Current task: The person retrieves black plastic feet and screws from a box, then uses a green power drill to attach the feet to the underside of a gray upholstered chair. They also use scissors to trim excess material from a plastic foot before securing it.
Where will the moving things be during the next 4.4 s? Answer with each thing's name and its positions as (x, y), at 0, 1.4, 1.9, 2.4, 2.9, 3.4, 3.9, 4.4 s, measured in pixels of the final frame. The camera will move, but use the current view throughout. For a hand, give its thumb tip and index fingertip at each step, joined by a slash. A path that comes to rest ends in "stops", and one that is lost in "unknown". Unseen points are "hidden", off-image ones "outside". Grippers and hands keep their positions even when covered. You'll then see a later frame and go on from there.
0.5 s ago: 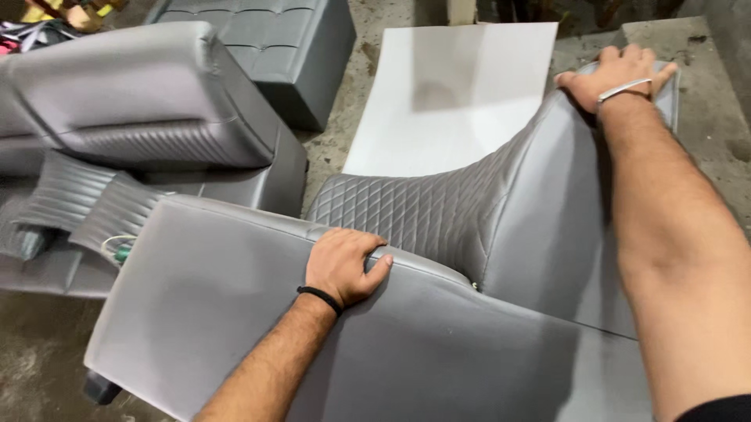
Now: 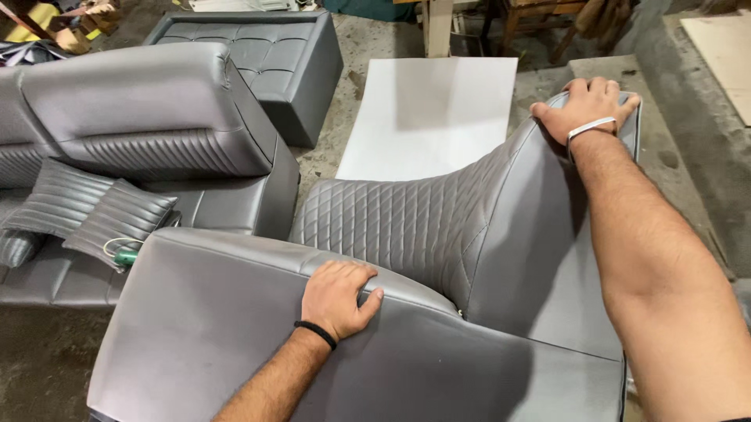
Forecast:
gray quilted corner chair: (411, 275) outside outside outside outside (395, 327) (431, 298) (442, 287)
left hand: (380, 292)/(371, 275) outside (148, 331)/(133, 299) outside outside (233, 357)/(229, 314) (363, 375)/(332, 316) (372, 389)/(343, 319)
right hand: (536, 110)/(572, 90) outside unknown

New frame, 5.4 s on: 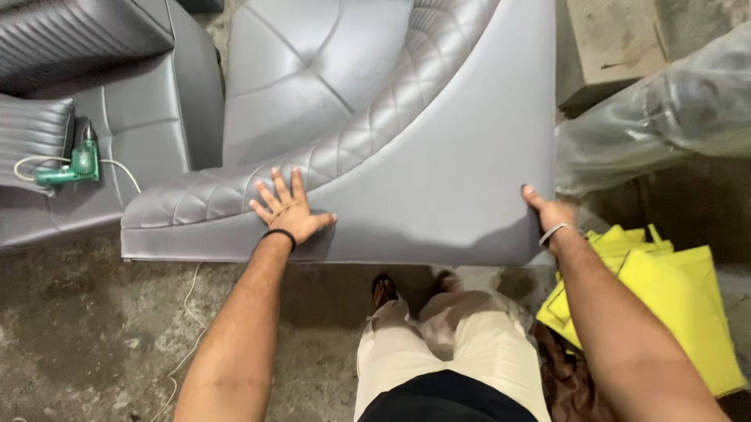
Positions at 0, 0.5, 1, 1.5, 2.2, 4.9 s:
gray quilted corner chair: (387, 129) (387, 115) (395, 101) (407, 92) (413, 93) (367, 59)
left hand: (336, 218)/(292, 164) (423, 212)/(367, 201) (458, 219)/(407, 212) (521, 254)/(517, 287) (529, 296)/(515, 292) (326, 327)/(349, 336)
right hand: (526, 187)/(537, 205) (532, 95)/(542, 95) (535, 35)/(548, 18) outside outside unknown

